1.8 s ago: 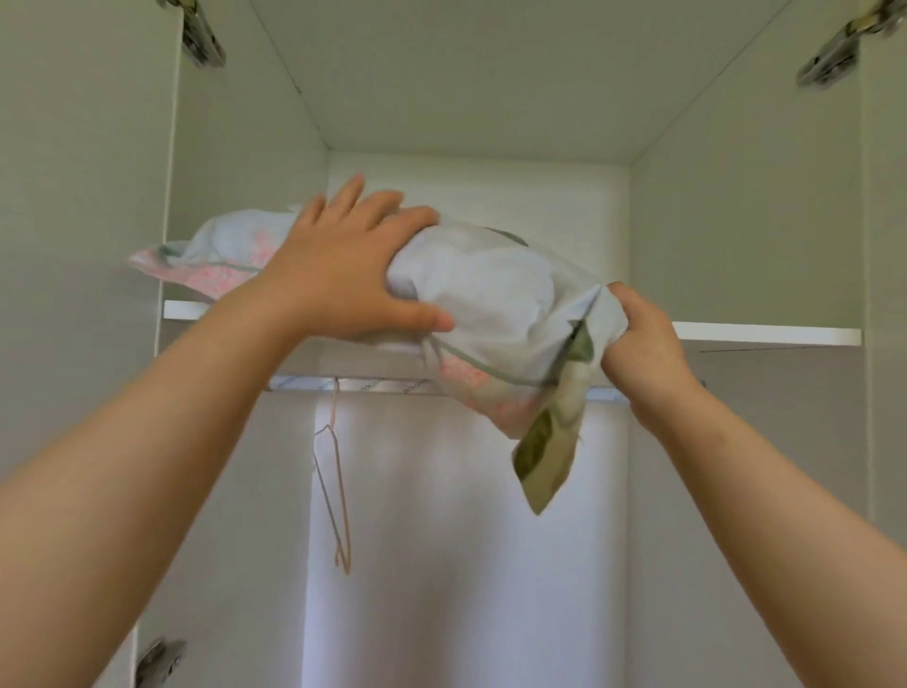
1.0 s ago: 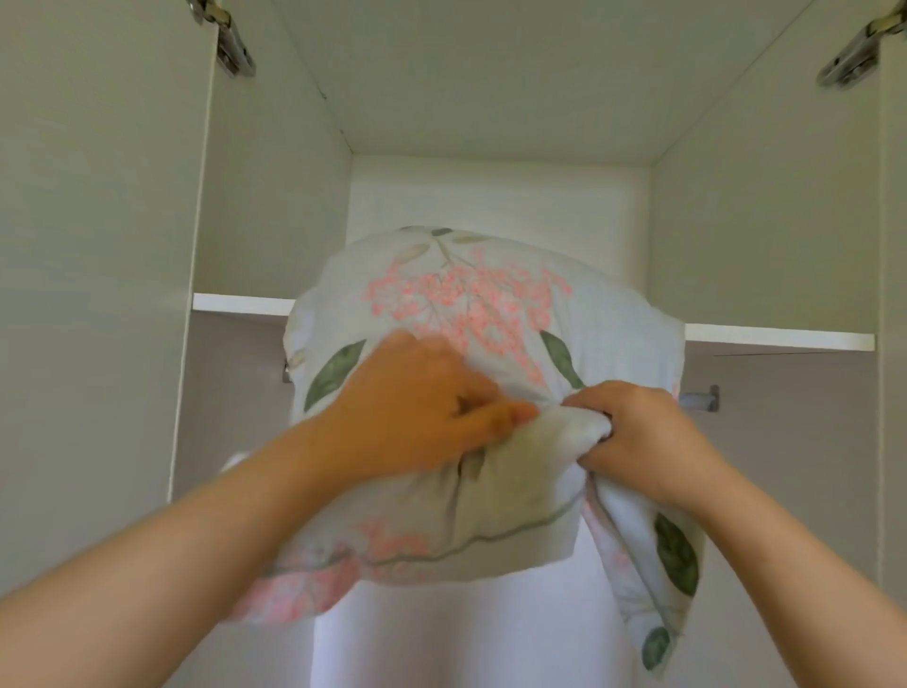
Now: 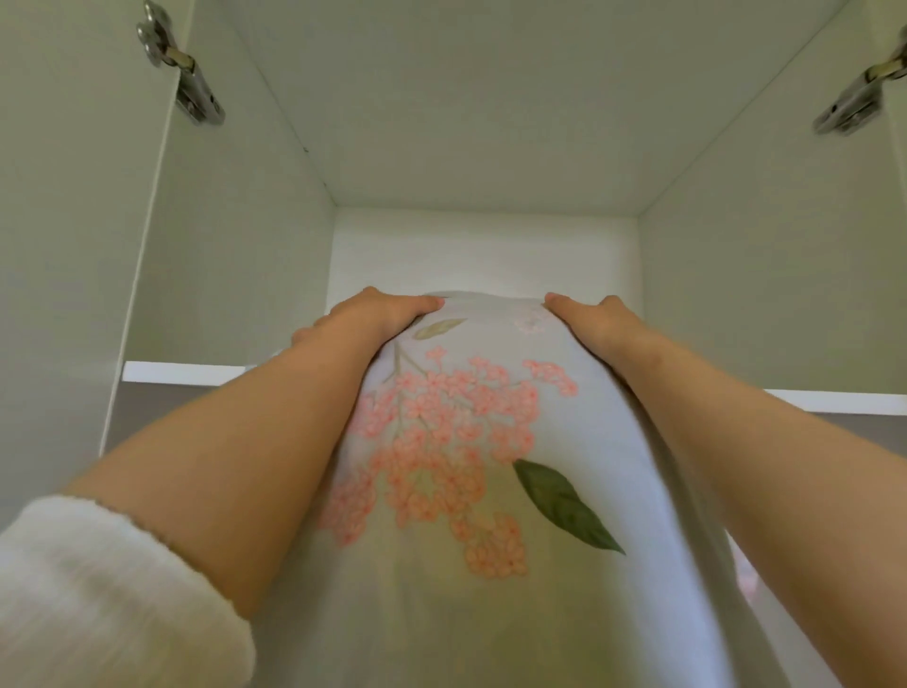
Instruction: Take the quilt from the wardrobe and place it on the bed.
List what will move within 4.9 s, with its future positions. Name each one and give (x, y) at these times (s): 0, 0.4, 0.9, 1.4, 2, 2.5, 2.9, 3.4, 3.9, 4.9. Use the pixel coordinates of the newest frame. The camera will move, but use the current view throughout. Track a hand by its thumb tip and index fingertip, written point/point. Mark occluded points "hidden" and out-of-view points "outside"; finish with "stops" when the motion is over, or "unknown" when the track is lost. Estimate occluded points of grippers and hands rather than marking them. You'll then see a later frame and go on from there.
floral pillow: (489, 489) (489, 484) (515, 483) outside outside hidden hidden hidden hidden hidden
left hand: (454, 299)/(383, 314) (437, 306)/(375, 308) (451, 303)/(419, 306) (427, 683)/(412, 655) outside outside outside unknown
right hand: (546, 293)/(591, 310) (546, 307)/(585, 329) (635, 343)/(680, 327) outside/(782, 619) outside outside outside unknown

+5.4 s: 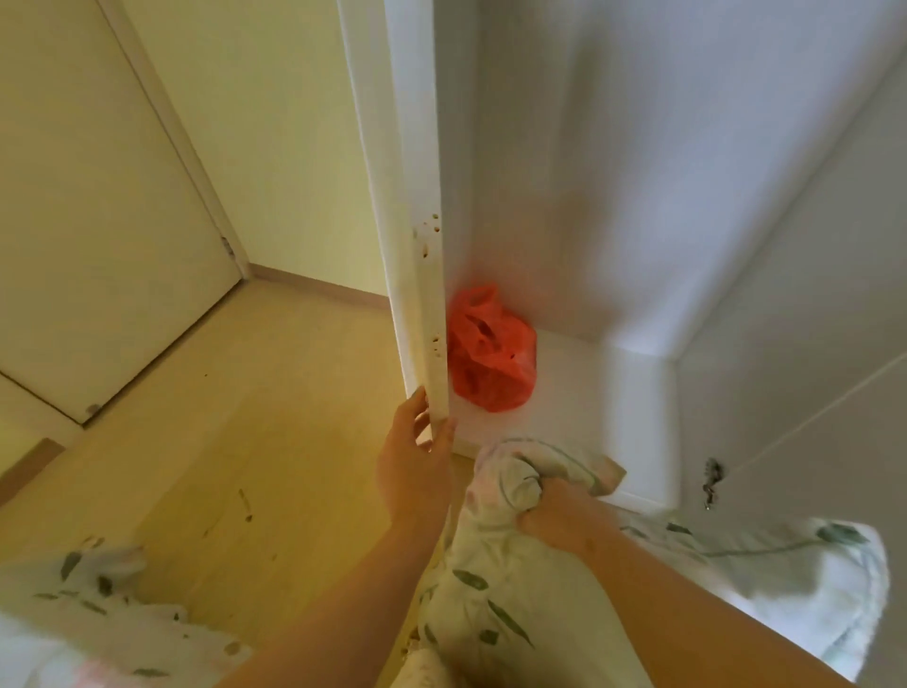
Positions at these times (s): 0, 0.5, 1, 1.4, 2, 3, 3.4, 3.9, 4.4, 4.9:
floral pillow: (567, 596) (637, 577) (670, 534) (673, 518) (668, 584) outside outside (620, 557) (554, 437) (583, 386)
white wardrobe door: (418, 227) (517, 165) (533, 144) (532, 148) (507, 126) stops
white wardrobe door: (829, 475) (829, 475) (829, 475) (829, 475) (829, 475) outside outside outside (901, 208) (906, 168)
left hand: (449, 413)/(426, 384) (565, 385)/(563, 313) (579, 347)/(590, 280) (576, 333)/(596, 273) (641, 514)/(660, 479) (804, 655)/(823, 637) (757, 621)/(777, 612) (594, 496)/(605, 480) (554, 375)/(558, 361) (565, 332)/(565, 310)
right hand: (636, 444)/(629, 424) (610, 483)/(614, 480) (639, 450)/(636, 456) (645, 440)/(639, 447) (657, 525)/(665, 508) outside outside (759, 428)/(779, 447) (679, 282)/(674, 281) (675, 268)/(661, 245)

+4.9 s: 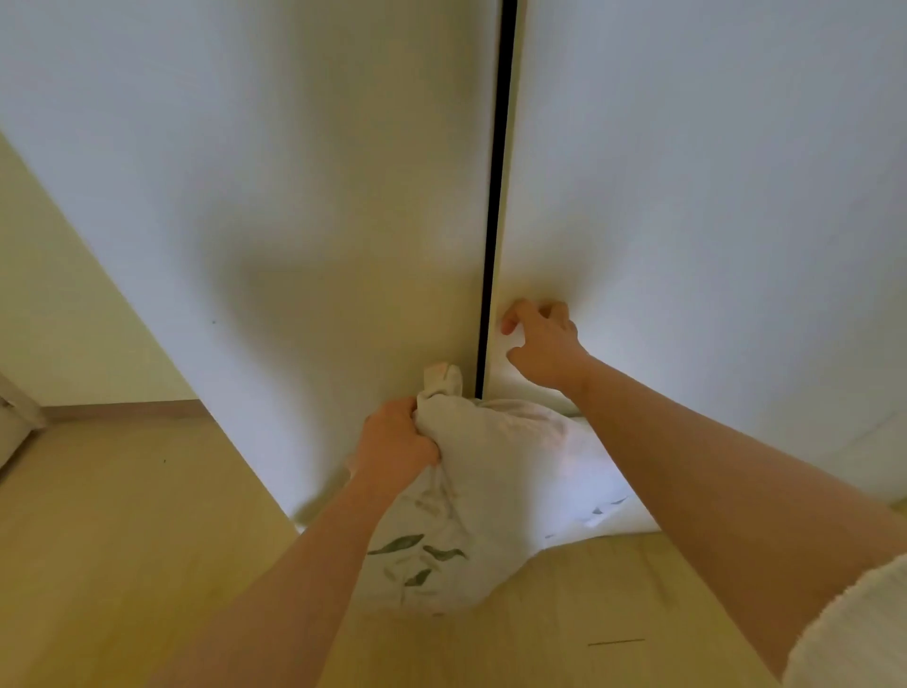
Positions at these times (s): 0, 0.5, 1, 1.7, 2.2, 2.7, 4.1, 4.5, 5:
floral pillow: (475, 504) (461, 480) (450, 486) (421, 563) (315, 668) outside hidden hidden hidden
white wardrobe door: (680, 227) (654, 215) (643, 222) (643, 222) (643, 222) hidden hidden hidden hidden
left hand: (437, 446)/(431, 417) (428, 437)/(421, 404) (414, 449)/(406, 419) (373, 547)/(359, 498) outside/(187, 634) outside unknown
right hand: (524, 347)/(504, 324) (526, 324)/(495, 301) (473, 369)/(462, 332) (440, 525)/(432, 487) (233, 665)/(219, 637) outside unknown

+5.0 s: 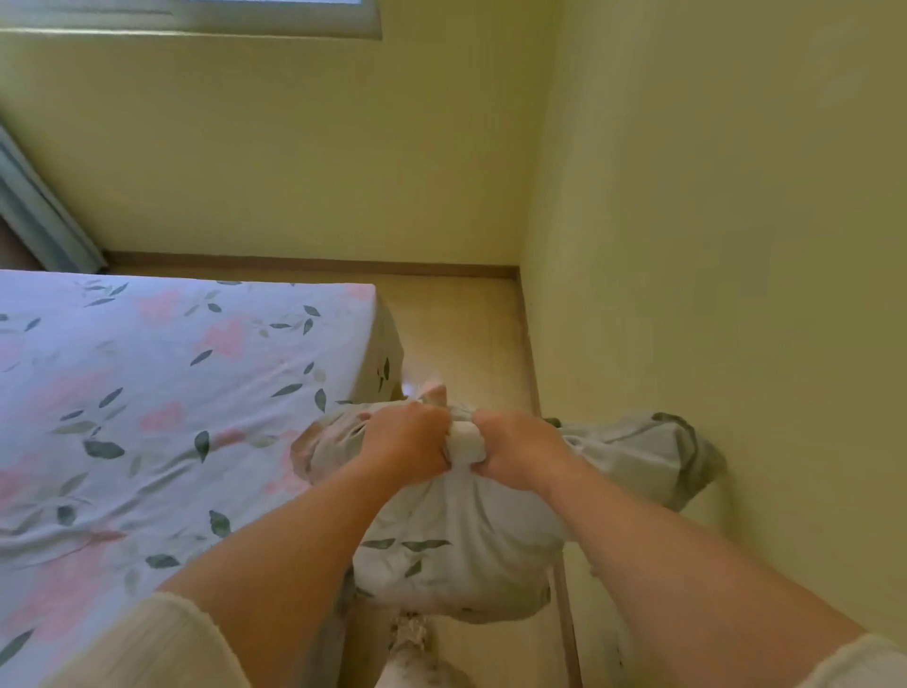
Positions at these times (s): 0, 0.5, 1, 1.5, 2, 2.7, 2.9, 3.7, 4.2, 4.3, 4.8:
floral pillow: (475, 518) (423, 309) (448, 217) (412, 163) (338, 141) (222, 137) (191, 140) (18, 137) outside outside outside
left hand: (450, 445)/(442, 402) (407, 273)/(405, 266) (436, 194)/(433, 189) (396, 146)/(392, 142) (320, 131)/(305, 120) (195, 133)/(170, 126) (160, 137)/(129, 125) outside outside outside outside
right hand: (467, 455)/(466, 432) (417, 276)/(420, 270) (444, 188)/(445, 185) (405, 144)/(403, 140) (330, 126)/(328, 125) (207, 126)/(199, 127) (172, 129)/(164, 130) outside outside outside outside

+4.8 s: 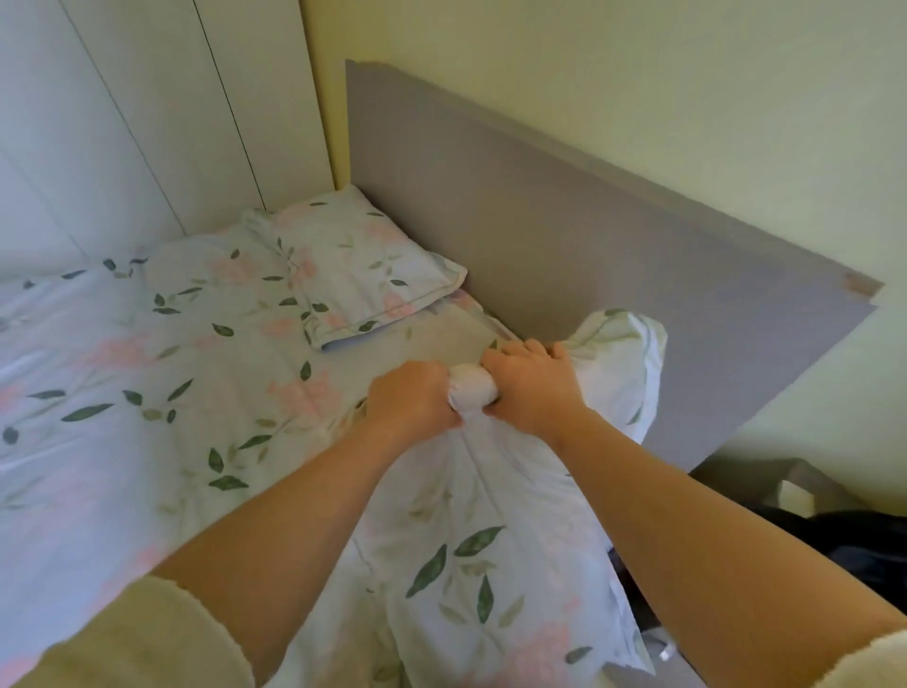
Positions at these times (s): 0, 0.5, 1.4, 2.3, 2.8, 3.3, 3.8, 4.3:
floral pillow: (503, 525) (465, 510) (472, 523) (467, 430) (465, 417) (470, 407) (482, 414) (480, 412)
left hand: (464, 408)/(448, 384) (426, 454)/(427, 427) (442, 524)/(379, 527) (415, 384)/(398, 387) (433, 410)/(407, 425) (444, 428)/(436, 450) (474, 442)/(429, 458) (467, 449)/(432, 443)
right hand: (484, 390)/(485, 366) (478, 466)/(465, 432) (484, 515)/(491, 485) (507, 369)/(508, 364) (511, 395)/(526, 385) (534, 397)/(546, 406) (561, 421)/(576, 410) (577, 418)/(576, 411)

